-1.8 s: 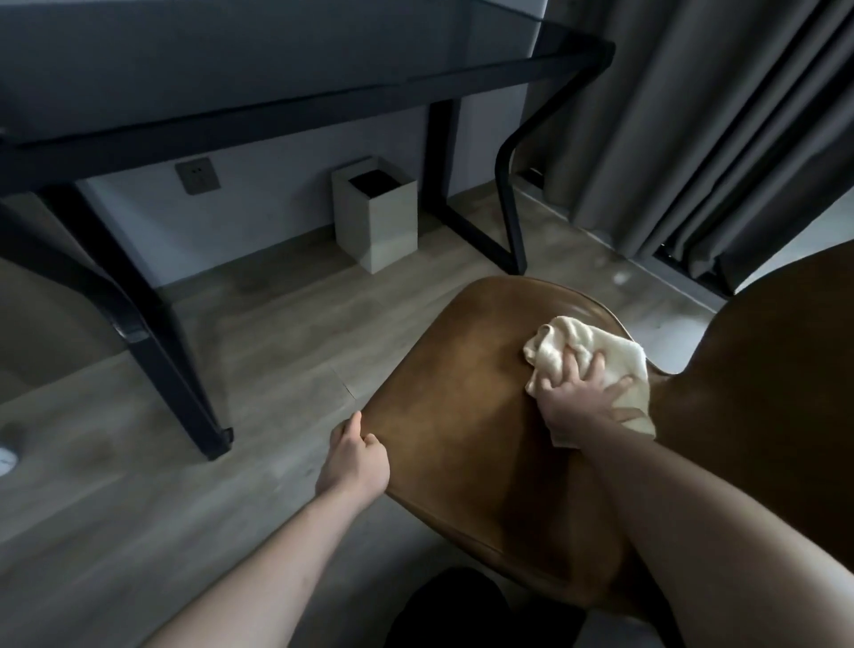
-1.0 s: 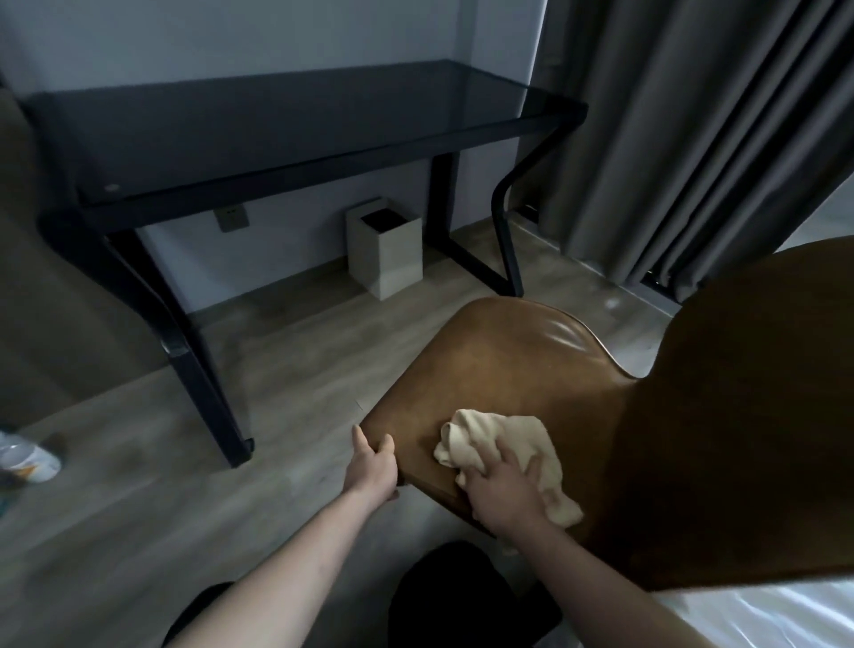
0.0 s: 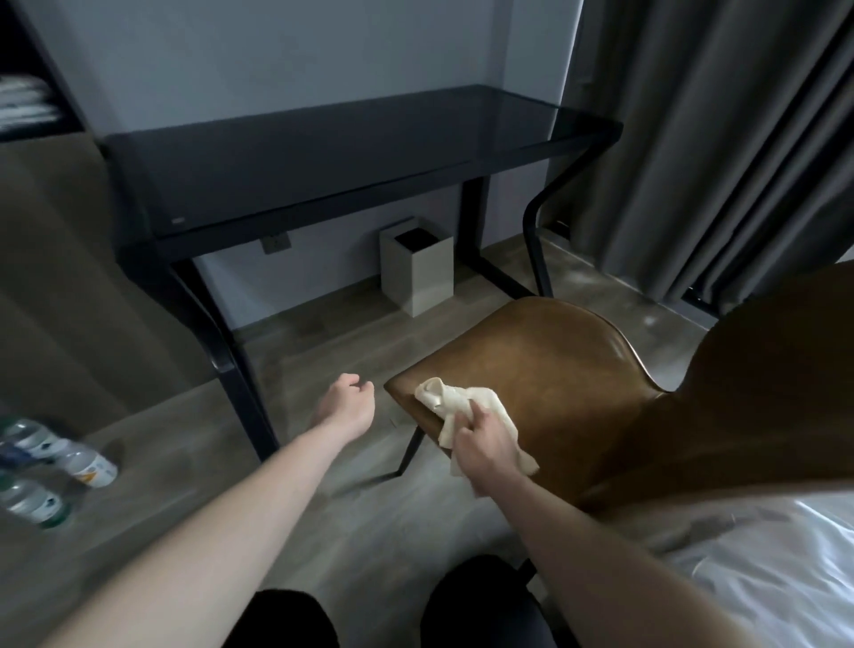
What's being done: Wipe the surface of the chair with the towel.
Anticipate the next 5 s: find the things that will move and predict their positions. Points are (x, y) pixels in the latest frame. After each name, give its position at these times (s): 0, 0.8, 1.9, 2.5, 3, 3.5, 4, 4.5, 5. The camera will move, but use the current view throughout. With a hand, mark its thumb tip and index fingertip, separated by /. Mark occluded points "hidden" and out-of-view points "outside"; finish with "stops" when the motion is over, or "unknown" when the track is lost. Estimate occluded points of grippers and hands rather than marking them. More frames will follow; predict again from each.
cream towel: (474, 417) outside (672, 300) (736, 266) (705, 275) (745, 248) (690, 261) (750, 283) (642, 332)
brown leather chair: (614, 408) (614, 408) (519, 360) (502, 349) (508, 345) (507, 350) (495, 355) (517, 346) (507, 347)
left hand: (365, 380)/(357, 376) (682, 556)/(653, 438) (468, 334)/(467, 348) (448, 325)/(451, 322) (496, 312)/(481, 302) (492, 316)/(477, 304) (486, 317)/(478, 309) (492, 314)/(480, 301) (464, 315)/(484, 305)
right hand: (463, 410)/(464, 397) outside (593, 342)/(583, 279) (694, 229)/(665, 221) (683, 248)/(680, 211) (699, 257)/(775, 210) (631, 269)/(741, 224) (744, 264)/(712, 268) (642, 305)/(640, 318)

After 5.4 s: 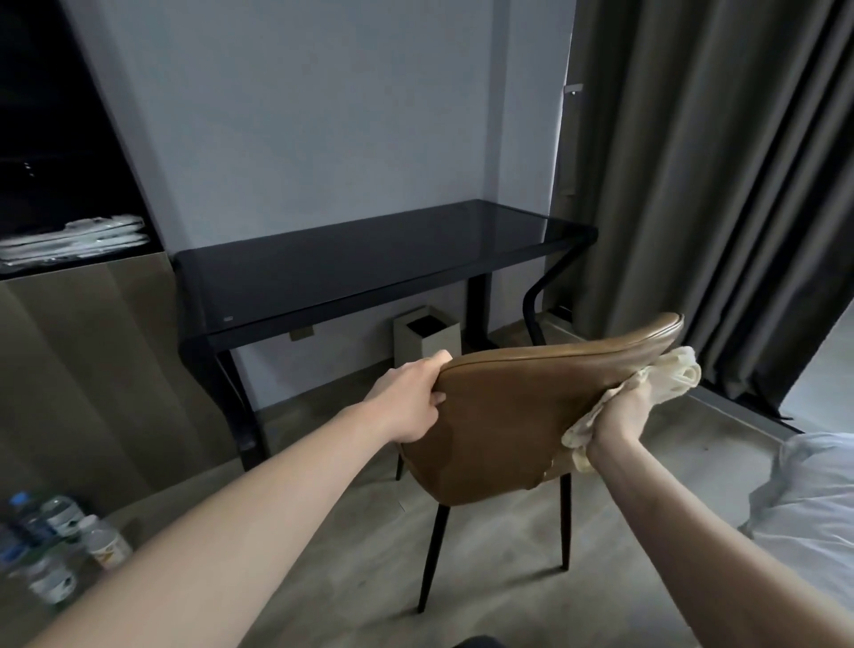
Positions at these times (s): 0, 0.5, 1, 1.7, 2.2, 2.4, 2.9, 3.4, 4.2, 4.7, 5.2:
cream towel: (638, 394) (527, 411) (475, 504) (508, 418) (514, 489) (519, 480) (583, 390) (530, 481) (631, 356) (602, 431) (627, 346)
brown leather chair: (514, 421) (511, 430) (509, 414) (515, 436) (514, 419) (514, 419) (503, 435) (523, 411) (500, 441) (510, 424) (496, 442)
left hand: (439, 388)/(448, 382) (436, 394)/(453, 395) (433, 388)/(449, 383) (429, 392)/(457, 392) (434, 386)/(459, 379) (433, 386)/(460, 380) (463, 384)/(470, 388) (522, 327)/(480, 368) (514, 335)/(469, 377) (511, 331)/(467, 374) (482, 339)/(447, 395)
right hand: (646, 371)/(618, 381) (542, 372)/(526, 390) (490, 479)/(476, 482) (538, 370)/(515, 378) (542, 455)/(516, 460) (535, 439)/(523, 445) (584, 347)/(564, 363) (550, 445)/(535, 450) (590, 345)/(652, 310) (621, 405)/(610, 409) (575, 339)/(603, 300)

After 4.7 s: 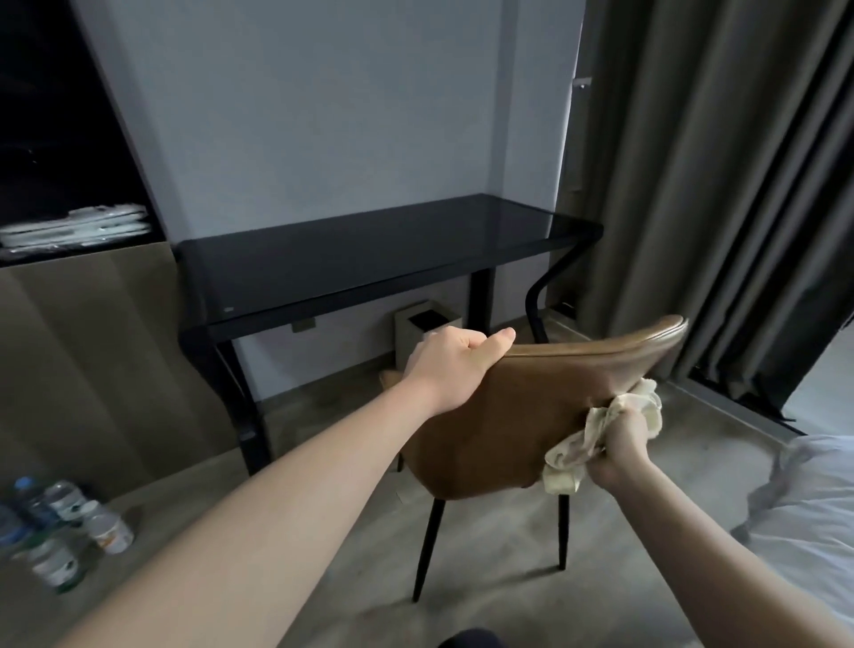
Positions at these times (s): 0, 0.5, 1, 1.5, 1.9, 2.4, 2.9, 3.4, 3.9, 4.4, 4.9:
cream towel: (600, 430) (628, 344) (640, 330) (587, 386) (619, 401) (551, 425) (587, 426) (527, 464) (551, 459) (549, 474) (449, 473)
brown leather chair: (507, 421) (492, 439) (496, 424) (485, 440) (495, 426) (495, 427) (497, 420) (499, 418) (501, 415) (502, 408) (496, 413)
left hand: (510, 327)/(465, 370) (481, 334)/(444, 390) (468, 326)/(430, 376) (468, 328)/(437, 383) (463, 329)/(429, 378) (466, 327)/(429, 375) (473, 325)/(440, 370) (475, 324)/(435, 364) (473, 324)/(441, 371) (472, 323)/(439, 367) (474, 325)/(432, 364)
right hand: (620, 404)/(609, 408) (575, 336)/(604, 297) (664, 306)/(647, 298) (570, 370)/(633, 372) (635, 363)/(616, 378) (558, 399)/(543, 402) (602, 388)/(575, 394) (537, 432)/(528, 439) (562, 424)/(555, 428) (557, 444)/(545, 441) (452, 455)/(451, 455)

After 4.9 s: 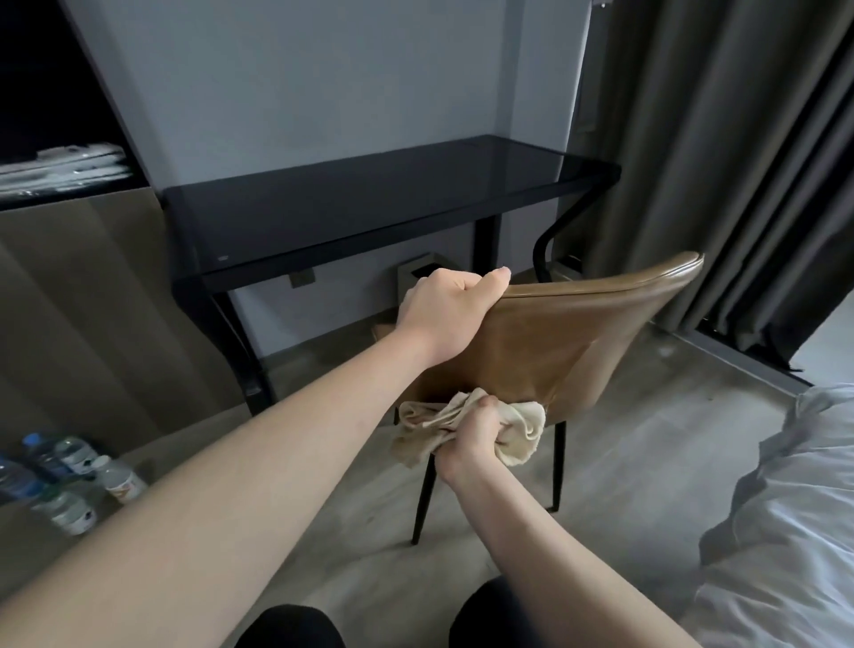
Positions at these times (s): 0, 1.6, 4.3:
cream towel: (467, 425) hidden (538, 451)
brown leather chair: (527, 361) hidden (523, 342)

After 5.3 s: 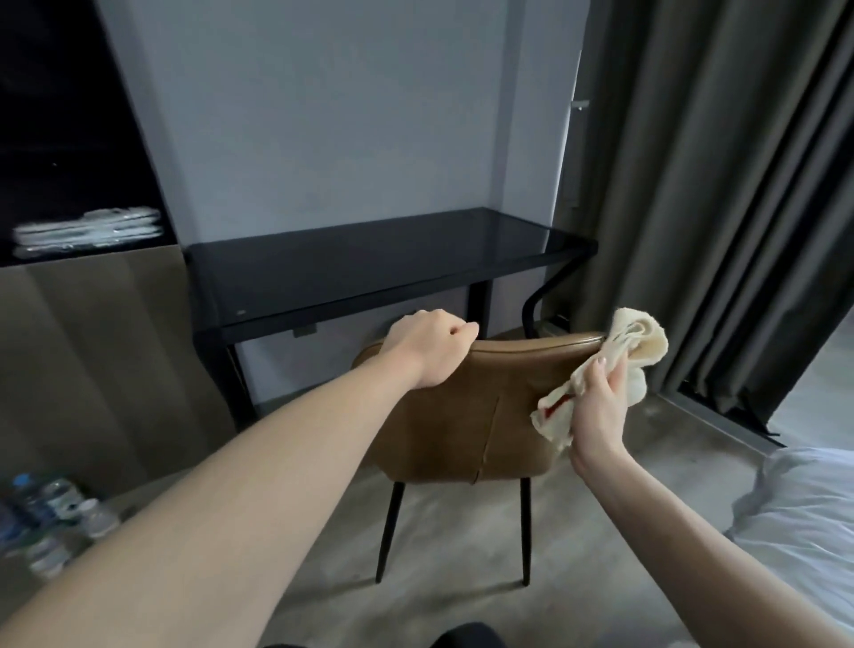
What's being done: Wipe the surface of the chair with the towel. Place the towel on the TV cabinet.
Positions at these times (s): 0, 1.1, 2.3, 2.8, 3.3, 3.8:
cream towel: (607, 367) (512, 288) (66, 66) outside outside outside
brown leather chair: (474, 414) (434, 321) (252, 44) hidden hidden hidden
left hand: (473, 316)/(458, 360) (405, 318)/(402, 324) (22, 64)/(63, 105) outside outside outside
right hand: (602, 361)/(616, 339) (461, 306)/(443, 296) (93, 71)/(49, 41) outside outside outside

